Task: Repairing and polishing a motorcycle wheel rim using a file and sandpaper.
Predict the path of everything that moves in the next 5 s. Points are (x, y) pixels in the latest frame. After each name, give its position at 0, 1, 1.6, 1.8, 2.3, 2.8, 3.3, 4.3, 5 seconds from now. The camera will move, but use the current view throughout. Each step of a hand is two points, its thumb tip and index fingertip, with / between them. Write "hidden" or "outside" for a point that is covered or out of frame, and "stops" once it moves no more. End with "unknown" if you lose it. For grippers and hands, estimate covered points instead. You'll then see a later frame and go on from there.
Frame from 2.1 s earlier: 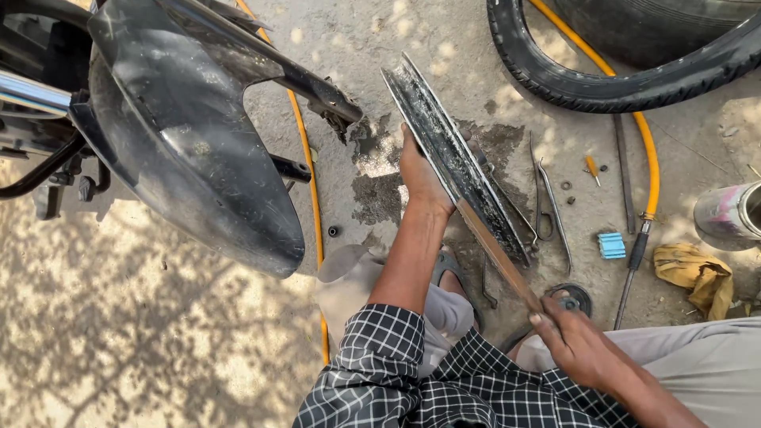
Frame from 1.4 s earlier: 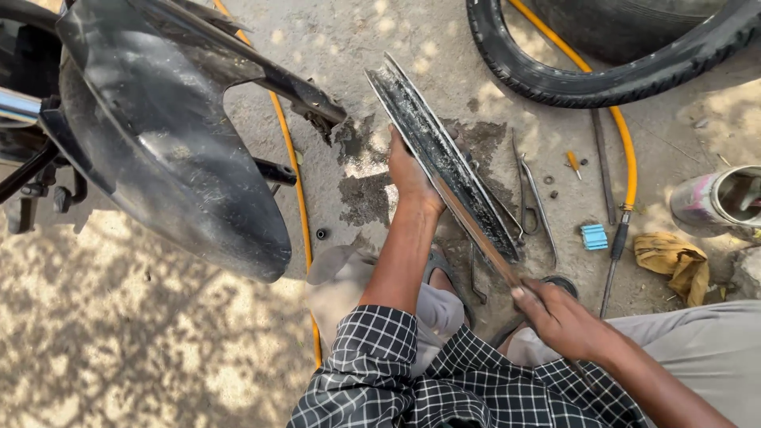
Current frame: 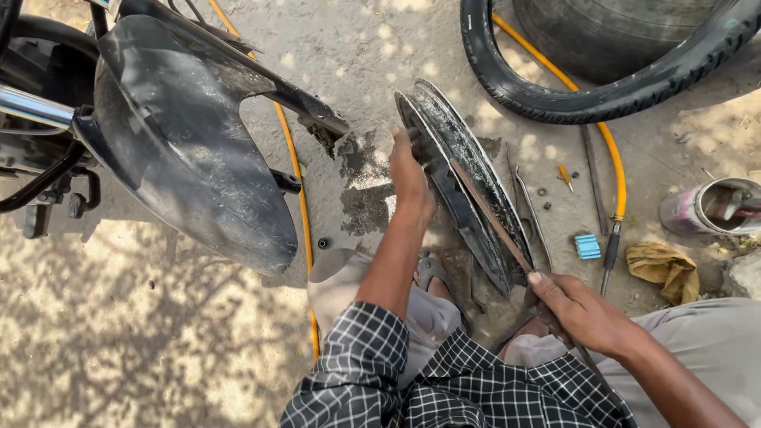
metal motorcycle wheel rim: (464, 184) (427, 155) (436, 152) (439, 152) (445, 145) (442, 144) (444, 160) stops
long rusty flat file: (516, 252) (479, 240) (476, 247) (493, 264) (505, 274) (497, 258) (500, 268) (498, 253) (473, 202)
left hand: (399, 125)/(428, 130) (386, 122)/(420, 123) (383, 123)/(417, 129) (389, 125)/(426, 127) (389, 107)/(421, 115) (390, 111)/(423, 116) (402, 132)/(437, 136) (410, 132)/(441, 151) (407, 140)/(438, 149)
right hand: (541, 279)/(545, 303) (517, 293)/(506, 311) (514, 281)/(501, 307) (526, 299)/(518, 323) (521, 309)/(520, 317) (525, 302)/(524, 322) (528, 314)/(533, 338) (525, 301)/(531, 323) (499, 246)/(505, 263)

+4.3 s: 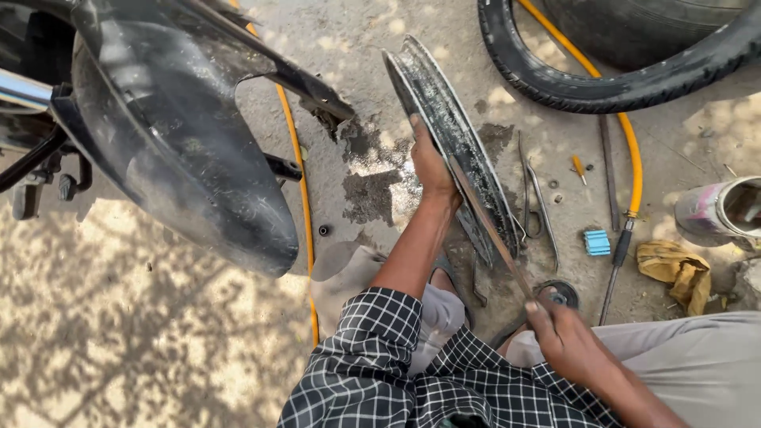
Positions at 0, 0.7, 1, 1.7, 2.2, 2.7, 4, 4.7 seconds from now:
metal motorcycle wheel rim: (454, 149) (451, 151) (463, 156) (459, 172) (463, 173) (465, 173) (446, 142) (449, 146)
long rusty flat file: (504, 252) (480, 199) (519, 270) (499, 261) (516, 266) (512, 254) (481, 212) (467, 185)
left hand: (416, 121)/(448, 142) (412, 129)/(444, 139) (421, 110)/(452, 107) (403, 118)/(455, 107) (416, 124)/(465, 113) (424, 127)/(476, 121) (423, 135)/(477, 132) (433, 147)/(484, 145)
right hand: (531, 304)/(535, 325) (507, 247)/(512, 264) (552, 328)/(548, 346) (524, 318)/(528, 310) (548, 330)/(545, 344) (541, 306)/(537, 341) (503, 270)/(507, 282) (494, 239)/(506, 242)

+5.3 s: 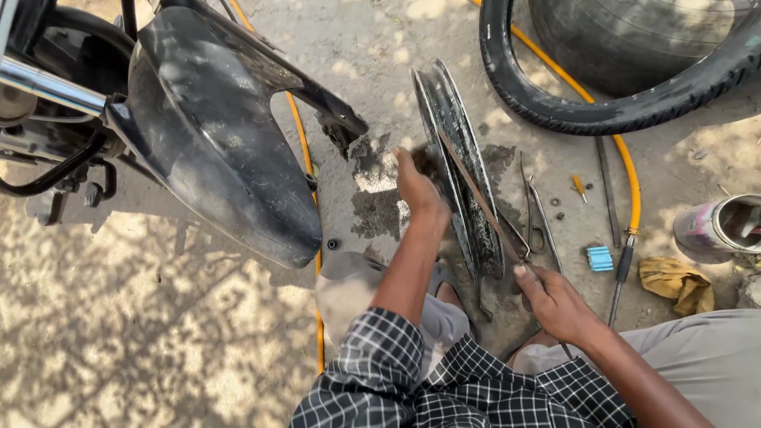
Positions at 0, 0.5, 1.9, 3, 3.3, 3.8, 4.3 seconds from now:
metal motorcycle wheel rim: (459, 166) (460, 175) (458, 162) (451, 181) (448, 178) (454, 175) (447, 168)
long rusty flat file: (497, 226) (490, 228) (466, 183) (472, 223) (508, 275) stops
left hand: (396, 150)/(429, 147) (429, 135)/(460, 141) (422, 134)/(450, 139) (415, 139)/(440, 146) (393, 131)/(415, 132) (408, 133)/(443, 139) (410, 136)/(443, 148)
right hand: (520, 269)/(518, 293) (519, 265)/(501, 298) (492, 249)/(507, 243) (506, 271)/(520, 255) (542, 329)/(535, 319) (534, 317)/(528, 324) (528, 332)/(528, 332)

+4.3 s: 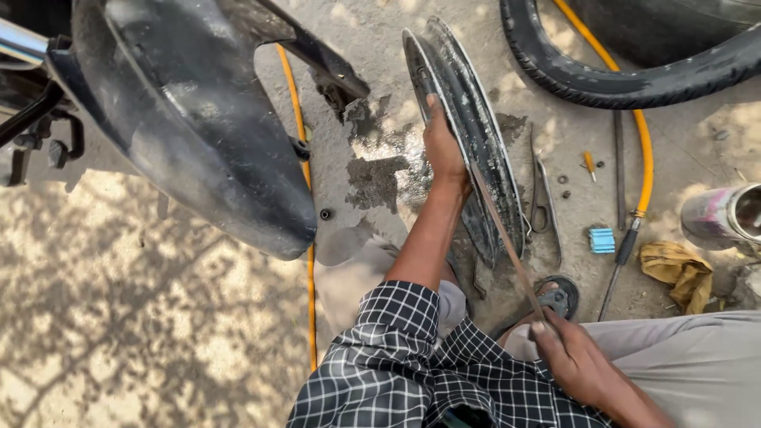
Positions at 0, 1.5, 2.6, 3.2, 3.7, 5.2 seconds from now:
metal motorcycle wheel rim: (471, 140) (470, 141) (468, 150) (466, 167) (460, 132) (480, 136)
long rusty flat file: (516, 262) (498, 242) (494, 226) (503, 250) (511, 266) (522, 256)
left hand: (434, 101)/(469, 118) (434, 98)/(470, 109) (443, 127)/(479, 137) (408, 84)/(471, 84) (409, 86)/(466, 83) (445, 104)/(499, 113)
right hand: (535, 323)/(532, 321) (522, 302)/(516, 308) (524, 285)/(525, 274) (536, 303)/(532, 297) (531, 316)/(522, 307) (540, 317)/(536, 316)

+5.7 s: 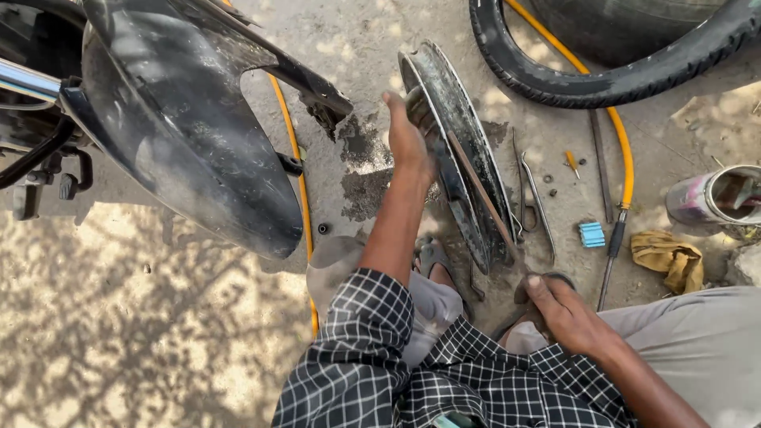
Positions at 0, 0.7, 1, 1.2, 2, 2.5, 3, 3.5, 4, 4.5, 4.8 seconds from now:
metal motorcycle wheel rim: (460, 152) (469, 141) (456, 147) (456, 143) (454, 141) (464, 146) (468, 161) (457, 136) (450, 119) (450, 124) (458, 120)
long rusty flat file: (501, 226) (504, 237) (496, 231) (500, 237) (487, 203) (484, 197) (494, 211) (497, 226) (481, 203) (475, 186) (509, 239)
left hand: (389, 99)/(431, 105) (422, 95)/(455, 108) (407, 91)/(438, 98) (406, 83)/(434, 91) (405, 86)/(434, 92) (417, 90)/(446, 102) (412, 101)/(433, 101) (402, 88)/(436, 83) (410, 87)/(441, 88) (411, 93)/(447, 89) (417, 93)/(444, 90)
right hand: (528, 285)/(521, 303) (528, 286)/(519, 316) (523, 284)/(521, 304) (528, 285)/(525, 306) (521, 257)/(518, 261) (513, 249)/(511, 253) (521, 250)/(520, 276) (528, 274)/(521, 302) (499, 245)/(498, 263) (497, 225)/(501, 244) (535, 292)/(530, 326)

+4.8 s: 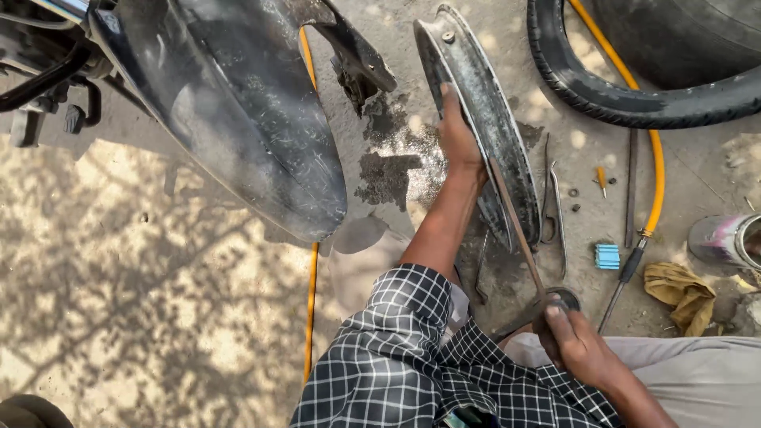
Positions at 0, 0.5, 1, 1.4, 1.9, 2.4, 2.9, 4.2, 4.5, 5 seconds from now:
metal motorcycle wheel rim: (482, 125) (479, 137) (486, 153) (477, 154) (476, 152) (499, 157) (485, 155) (537, 90) (521, 92) (510, 101)
long rusty flat file: (526, 250) (528, 246) (529, 230) (518, 192) (515, 175) (548, 142) (521, 165) (628, 115) (600, 122) (600, 122)
crumpled mustard-yellow cloth: (683, 294) (683, 294) (683, 294) (683, 294) (683, 294) (683, 294) (683, 294) (683, 294) (686, 279) (704, 158)
left hand: (442, 95)/(469, 93) (452, 111)/(484, 107) (444, 99)/(489, 109) (450, 114)/(486, 121) (454, 125)/(490, 138) (491, 136)/(530, 150) (459, 128)/(492, 136) (498, 48)/(532, 60) (482, 57)/(507, 61) (476, 67)/(501, 80)
right hand: (550, 306)/(542, 340) (552, 302)/(549, 342) (553, 283)/(556, 327) (521, 220)/(528, 265) (524, 194)/(538, 254) (548, 182)/(545, 238) (523, 187)/(522, 238) (570, 180)/(593, 185) (640, 232)/(693, 245) (732, 178)/(731, 167)

